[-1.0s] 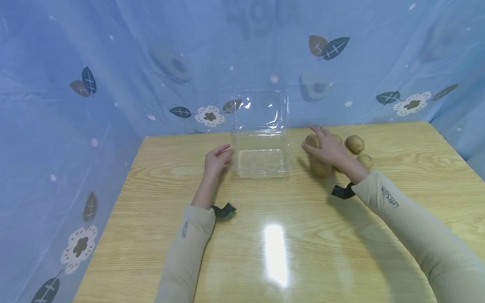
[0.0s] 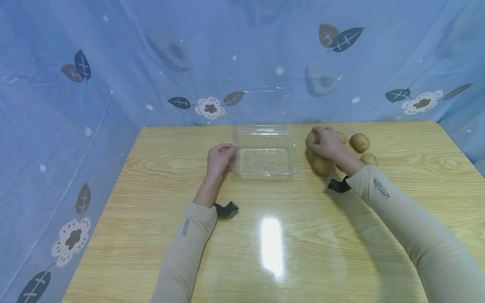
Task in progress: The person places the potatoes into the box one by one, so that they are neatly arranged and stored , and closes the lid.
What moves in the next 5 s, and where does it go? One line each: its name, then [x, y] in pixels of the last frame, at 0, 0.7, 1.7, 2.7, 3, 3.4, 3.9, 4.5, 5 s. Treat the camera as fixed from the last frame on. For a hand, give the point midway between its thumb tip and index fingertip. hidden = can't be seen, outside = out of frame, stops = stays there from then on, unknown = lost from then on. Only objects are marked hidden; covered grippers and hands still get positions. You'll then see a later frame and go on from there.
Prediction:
round tan potato: [314, 140] [276, 136] [245, 149] stops
small tan potato: [340, 137] [340, 137] [340, 137] [340, 137] [340, 137] [336, 139] [337, 139] [337, 131] [322, 127]
right hand: [314, 136] [275, 134] [242, 148] [306, 136] [324, 137] [335, 138] [333, 135] [333, 128] [316, 124]

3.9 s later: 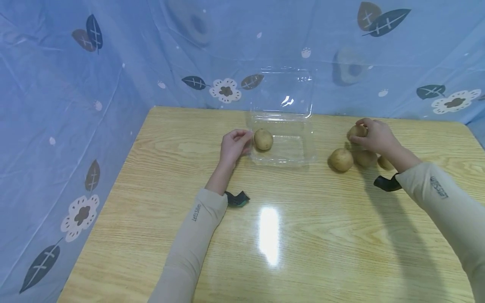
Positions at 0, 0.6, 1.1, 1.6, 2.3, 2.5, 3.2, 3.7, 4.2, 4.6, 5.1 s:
small tan potato: [356, 135] [358, 126] [345, 121] [296, 130] [281, 139] stops
right hand: [356, 130] [357, 123] [341, 118] [294, 129] [277, 140] [278, 140] [278, 138] [300, 135] [329, 140] [359, 135] [383, 126]

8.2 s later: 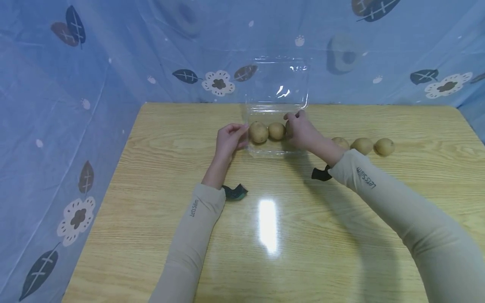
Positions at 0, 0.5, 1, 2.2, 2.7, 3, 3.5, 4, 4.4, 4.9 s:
large tan potato: [340, 143] [340, 143] [340, 143] [336, 149] [335, 148] [341, 139] [315, 125] [271, 134] [265, 139] [264, 139]
right hand: [290, 128] [289, 129] [298, 126] [337, 144] [336, 146] [340, 138] [314, 124] [270, 133] [264, 138] [262, 138]

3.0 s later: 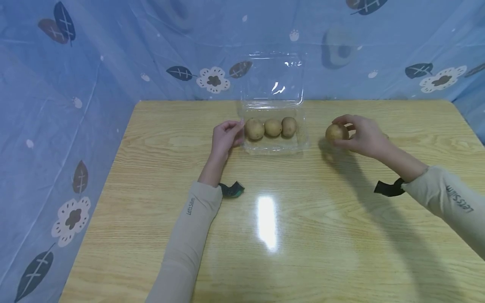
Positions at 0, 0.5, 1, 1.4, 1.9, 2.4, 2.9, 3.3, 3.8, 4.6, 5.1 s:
large tan potato: [336, 135] [310, 121] [266, 131] [261, 136] [259, 136] [256, 137] stops
right hand: [335, 134] [310, 120] [265, 130] [260, 135] [258, 135] [255, 132] [255, 134] [256, 134] [256, 137] [268, 137] [295, 136]

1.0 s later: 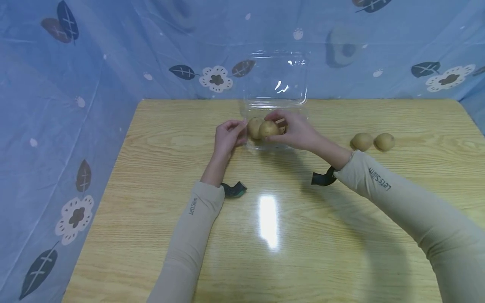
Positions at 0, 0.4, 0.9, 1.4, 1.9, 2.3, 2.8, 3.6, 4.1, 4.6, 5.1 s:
large tan potato: [269, 130] [264, 135] [262, 136] [259, 137] stops
right hand: [268, 130] [263, 135] [261, 134] [258, 132] [258, 134] [259, 133] [258, 137] [271, 137] [298, 136] [351, 140] [365, 139]

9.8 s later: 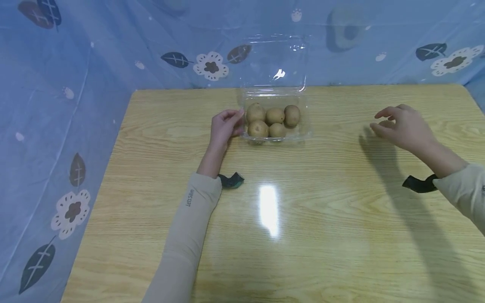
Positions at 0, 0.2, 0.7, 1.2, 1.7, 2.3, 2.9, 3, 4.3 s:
small tan potato: [385, 128] [385, 128] [384, 129] [365, 118] [305, 116] [292, 123] [291, 125] stops
right hand: [376, 120] [385, 122] [382, 125] [360, 116] [302, 117] [290, 125] [290, 126] [290, 127] [285, 128]

